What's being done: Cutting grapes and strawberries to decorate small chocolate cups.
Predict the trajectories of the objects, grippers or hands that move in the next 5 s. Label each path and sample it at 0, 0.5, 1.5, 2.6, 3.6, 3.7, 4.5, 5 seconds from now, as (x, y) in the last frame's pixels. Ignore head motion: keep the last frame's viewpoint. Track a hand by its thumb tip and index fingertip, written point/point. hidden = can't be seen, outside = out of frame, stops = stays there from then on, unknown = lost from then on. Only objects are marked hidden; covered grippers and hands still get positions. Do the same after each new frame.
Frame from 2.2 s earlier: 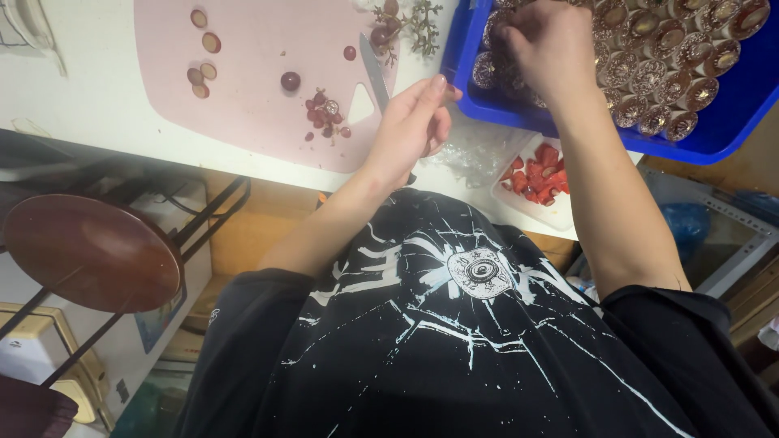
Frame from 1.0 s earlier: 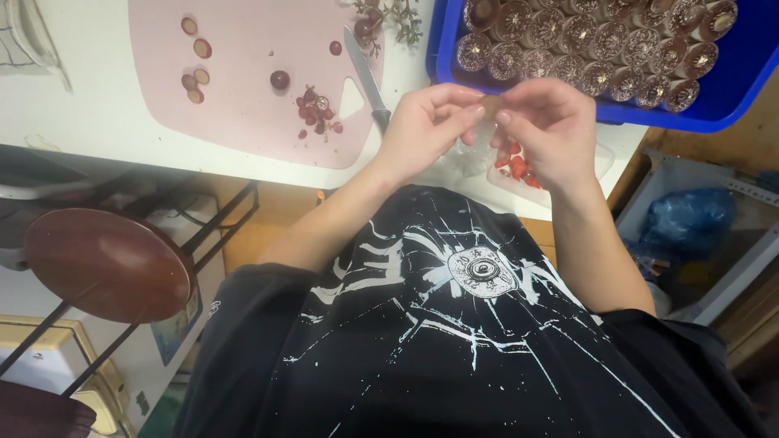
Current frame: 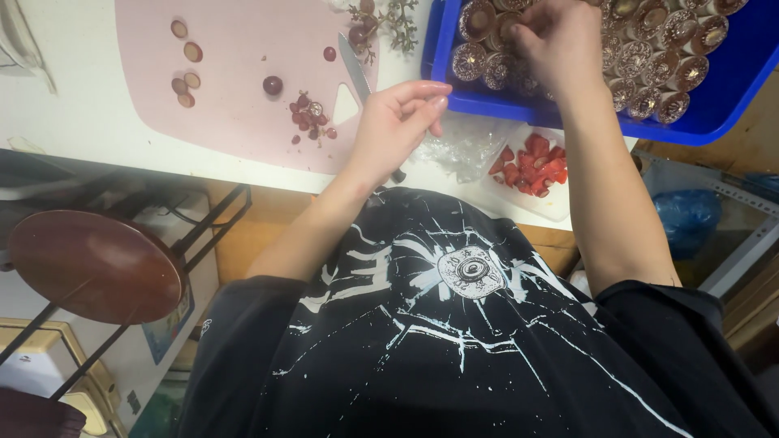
grape slice: hidden hidden hidden hidden hidden (445, 138) (519, 76) (561, 40)
left hand: (439, 101)/(451, 88) (442, 80)/(472, 82) (453, 89)/(475, 103) (448, 93)/(472, 109) (429, 76)/(467, 95) (428, 74)/(465, 90) (446, 97)/(471, 97) (437, 95)/(461, 99)
right hand: (522, 31)/(528, 20) (446, 152)/(444, 118) (453, 163)/(452, 147) (550, 50)/(559, 40) (466, 140)/(474, 125) (442, 154)/(453, 128) (577, 42)/(578, 39) (563, 39)/(573, 26)

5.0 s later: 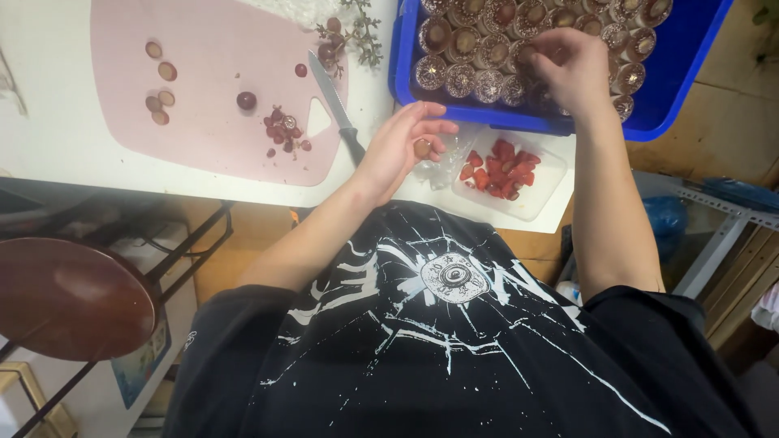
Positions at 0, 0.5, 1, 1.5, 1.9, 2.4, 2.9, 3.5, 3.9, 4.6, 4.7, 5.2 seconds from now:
grape slice: (159, 117) (159, 117) (159, 117) (159, 117) (159, 117) (159, 117) (159, 117) (159, 117) hidden hidden hidden (407, 143)
left hand: (416, 107)/(439, 111) (415, 108)/(438, 114) (415, 108)/(437, 112) (421, 95)/(451, 98) (415, 101)/(445, 106) (409, 101)/(439, 109) (407, 100)/(437, 109) (270, 95)/(279, 84) (176, 98)/(143, 92) (159, 92)/(158, 106) (132, 85)/(149, 105) (367, 75)/(390, 109)
right hand: (528, 56)/(536, 45) (530, 62)/(535, 42) (542, 60)/(549, 39) (442, 153)/(441, 128) (553, 80)/(553, 65) (565, 63)/(572, 54) (557, 63)/(566, 53) (591, 80)/(600, 72) (536, 127)/(537, 122) (515, 124)/(516, 121) (509, 127)/(511, 122) (403, 163)/(411, 127)

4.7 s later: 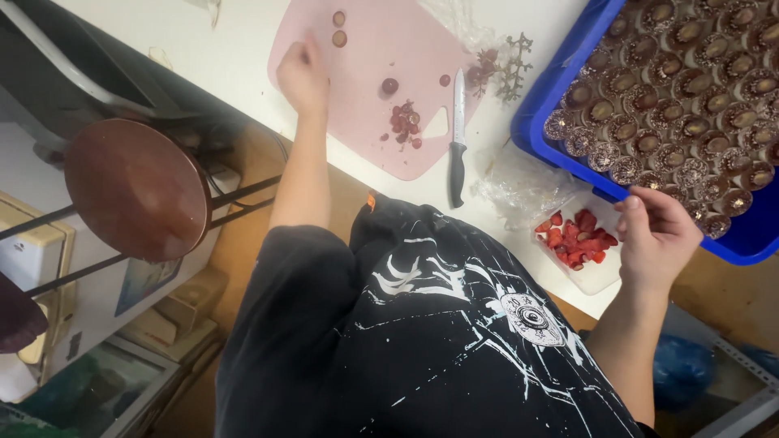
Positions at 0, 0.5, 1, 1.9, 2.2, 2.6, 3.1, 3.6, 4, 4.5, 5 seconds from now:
left hand: (312, 33)/(314, 54) (536, 101)/(539, 137) (528, 115)/(528, 148) (545, 123)/(542, 158) (574, 142)/(570, 178) (573, 150)/(570, 180) (542, 141)/(542, 166) (530, 129)/(528, 157) (531, 128)/(528, 157) (564, 161)/(564, 178) (571, 201)/(568, 177)
right hand: (631, 197)/(634, 193) (531, 188)/(552, 160) (692, 186)/(705, 179) (746, 183)/(760, 173) (570, 211)/(589, 193) (568, 213)/(574, 201) (706, 193)/(717, 186) (722, 186)/(730, 186) (720, 189)/(730, 187) (623, 207)/(629, 195) (557, 203)/(553, 194)

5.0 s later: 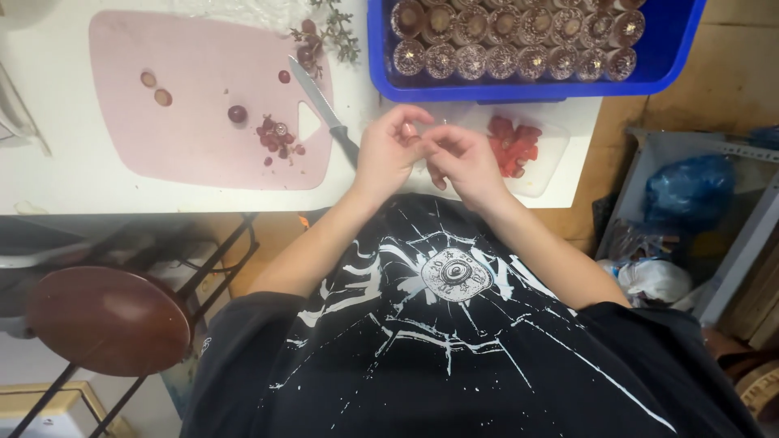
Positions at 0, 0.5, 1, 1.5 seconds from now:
left hand: (439, 145)/(428, 122) (418, 122)/(428, 128) (413, 123)/(421, 125) (412, 127)/(417, 129)
right hand: (430, 152)/(423, 145) (465, 135)/(460, 135) (627, 34)/(628, 31) (622, 48)/(629, 37)

